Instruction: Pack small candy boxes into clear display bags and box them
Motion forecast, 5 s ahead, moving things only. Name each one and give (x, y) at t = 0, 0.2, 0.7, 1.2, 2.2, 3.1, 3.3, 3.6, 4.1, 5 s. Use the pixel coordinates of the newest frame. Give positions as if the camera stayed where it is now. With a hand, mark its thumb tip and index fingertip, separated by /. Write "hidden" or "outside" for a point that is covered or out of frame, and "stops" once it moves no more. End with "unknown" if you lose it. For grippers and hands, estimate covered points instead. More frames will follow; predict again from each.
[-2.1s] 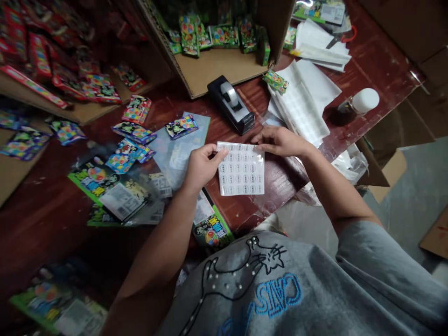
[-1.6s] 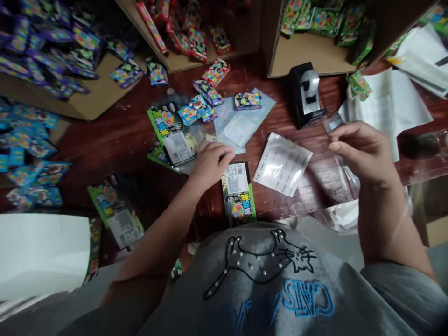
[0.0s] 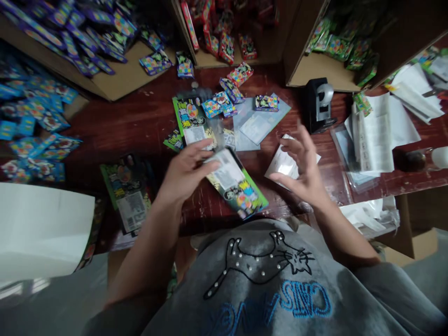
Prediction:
filled green-and-black display bag: (236, 182) (233, 160) (246, 206) (242, 206) (238, 214) (194, 219) (114, 195) (130, 197) (135, 211) outside
stack of filled display bags: (129, 194) (129, 194) (129, 194) (129, 194) (129, 194) (129, 194) (129, 194) (140, 205) (152, 217) outside
left hand: (223, 166)/(216, 145) (208, 172)/(186, 147) (238, 189)/(234, 177) (229, 180)/(230, 172) (231, 189)/(231, 185) (166, 214)/(161, 196) (181, 229)/(89, 240) (175, 215)/(137, 209) (150, 247)/(128, 223) (40, 277)/outside
right hand: (268, 180)/(295, 127) (279, 175)/(307, 140) (258, 186)/(267, 150) (252, 182)/(267, 143) (238, 188)/(240, 186) (187, 193)/(180, 187) (104, 147)/(104, 147) (112, 167)/(108, 157) (176, 198)/(139, 185) (31, 254)/outside

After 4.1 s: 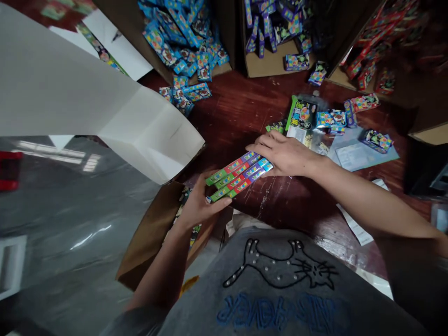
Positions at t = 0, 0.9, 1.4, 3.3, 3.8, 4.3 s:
filled green-and-black display bag: (234, 168) (134, 145) (160, 146) (161, 138) stops
stack of filled display bags: (241, 179) (144, 157) (168, 154) (172, 152) stops
white cardboard display box with lid: (137, 131) (137, 131) (137, 131) (135, 117) (139, 119) (139, 119)
clear display bag with green-and-black print: hidden hidden hidden (303, 125) (294, 147) (300, 180)
left hand: (230, 201)/(219, 173) (164, 175)/(113, 161) (178, 171)/(128, 148) (134, 145)/(135, 130) (302, 155)/(294, 147) (301, 181)/(298, 180)
right hand: (260, 175)/(245, 150) (174, 158)/(139, 127) (193, 154)/(167, 133) (237, 150)/(246, 112) (293, 197)/(289, 172) (312, 170)/(318, 160)

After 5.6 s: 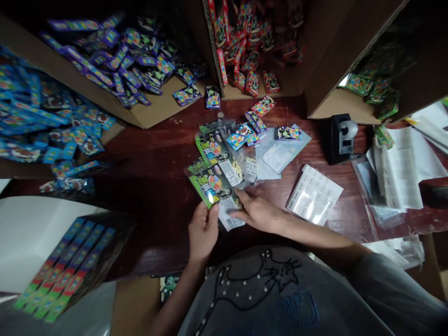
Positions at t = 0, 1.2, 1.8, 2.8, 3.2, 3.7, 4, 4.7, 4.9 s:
clear display bag with green-and-black print: (217, 193) (223, 200) (223, 200) (223, 200) (223, 200) (223, 219) (219, 216) (197, 260) (192, 256)
small blue candy box: (237, 140) (237, 140) (237, 140) (261, 182) (255, 201) (247, 219) (247, 219) (236, 219) (238, 227)
small purple candy box: (249, 134) (249, 134) (249, 134) (277, 186) (270, 206) (270, 221) (263, 223) (257, 220) (255, 219)
small red candy box: (263, 106) (263, 106) (268, 110) (291, 226) (291, 226) (289, 231) (275, 232) (274, 227) (274, 226)
small green candy box: hidden (370, 75) (367, 120) (321, 228) (314, 242) (304, 244) (301, 240) (292, 228) (290, 225)
left hand: (219, 207)/(217, 202) (263, 130)/(270, 105) (268, 121)/(269, 98) (281, 233)/(295, 191) (271, 217)/(278, 187) (216, 232)/(240, 216) (216, 229)/(241, 229) (213, 260)/(196, 236) (210, 256)/(199, 233)
right hand: (233, 211)/(232, 190) (342, 88)/(353, 67) (364, 126)/(369, 104) (306, 242)/(314, 204) (300, 255)/(300, 219) (286, 251)/(290, 217) (267, 256)/(270, 205) (239, 236)/(227, 211) (240, 249)/(227, 221)

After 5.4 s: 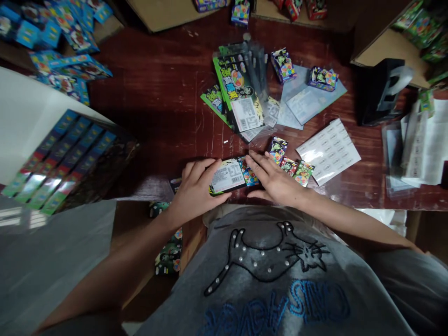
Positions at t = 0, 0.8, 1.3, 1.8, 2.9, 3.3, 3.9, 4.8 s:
clear display bag with green-and-black print: (214, 178) (222, 173) (226, 172) (235, 173) (251, 171) (294, 154) (316, 159) (315, 159)
small purple candy box: (277, 149) (281, 156) (258, 171) hidden hidden hidden hidden hidden
small red candy box: (288, 167) hidden hidden (280, 178) hidden hidden hidden hidden
small green candy box: (303, 173) (303, 173) (303, 173) hidden (284, 170) (327, 139) (328, 131) hidden
left hand: (227, 189)/(224, 160) (232, 187)/(229, 159) (231, 188)/(233, 157) (237, 188)/(242, 160) (246, 185)/(256, 156) (284, 170)/(288, 126) (309, 148)/(301, 142) (299, 132)/(295, 134)
right hand: (247, 194)/(242, 157) (257, 187)/(273, 135) (253, 188)/(244, 161) (276, 197)/(277, 167) (281, 185)/(274, 155) (325, 161)/(325, 121) (333, 138)/(323, 134) (322, 147)/(321, 140)

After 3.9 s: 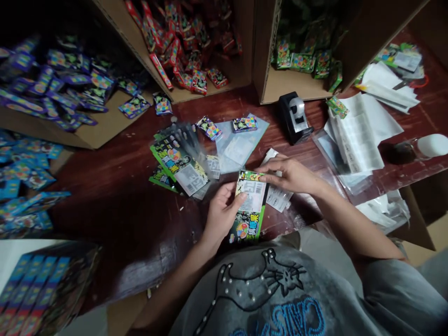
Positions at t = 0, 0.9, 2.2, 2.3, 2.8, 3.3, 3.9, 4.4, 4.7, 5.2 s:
clear display bag with green-and-black print: (246, 210) (247, 212) (260, 211) (262, 210) (263, 208) (265, 208) (230, 185) (239, 207) (246, 218) (249, 217)
left hand: (247, 194)/(243, 186) (232, 185)/(234, 183) (267, 181)/(263, 182) (271, 180)/(266, 182) (271, 182)/(267, 180) (271, 188)/(267, 181) (215, 174)/(200, 160) (233, 211)/(215, 185) (234, 210)/(231, 200) (236, 197)/(236, 196)
right hand: (259, 180)/(254, 176) (255, 190)/(259, 179) (289, 161)/(286, 154) (286, 159)/(284, 153) (292, 176)/(285, 165) (277, 183)/(270, 153) (285, 175)/(306, 139) (251, 195)/(268, 154) (251, 204)/(248, 172) (254, 197)/(259, 160)

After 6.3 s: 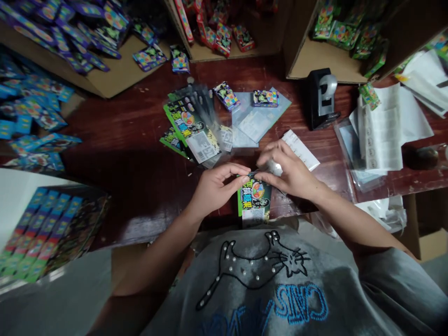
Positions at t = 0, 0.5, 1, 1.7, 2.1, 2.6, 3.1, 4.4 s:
clear display bag with green-and-black print: (254, 198) (150, 208) (141, 209) (141, 209) (141, 209) (141, 209) (141, 209) hidden
clear display bag with green-and-black print: (191, 129) (191, 129) (192, 127) (214, 187) (220, 173) (211, 167) (203, 158) (203, 158)
small purple candy box: (226, 96) (226, 96) (226, 96) (226, 96) (226, 96) (226, 96) (221, 91) (246, 138)
left hand: (251, 179)/(251, 177) (137, 172)/(138, 165) (178, 126)/(171, 122) (223, 192)/(222, 178) (215, 171)/(214, 171) (178, 168)/(167, 156) (59, 89)/(57, 115) (226, 64)/(226, 23)
right hand: (256, 178)/(256, 171) (209, 166)/(202, 157) (210, 171)/(205, 168) (214, 180)/(224, 179) (220, 159)/(228, 164) (222, 187)/(228, 187) (233, 100)/(221, 74) (326, 48)/(340, 6)

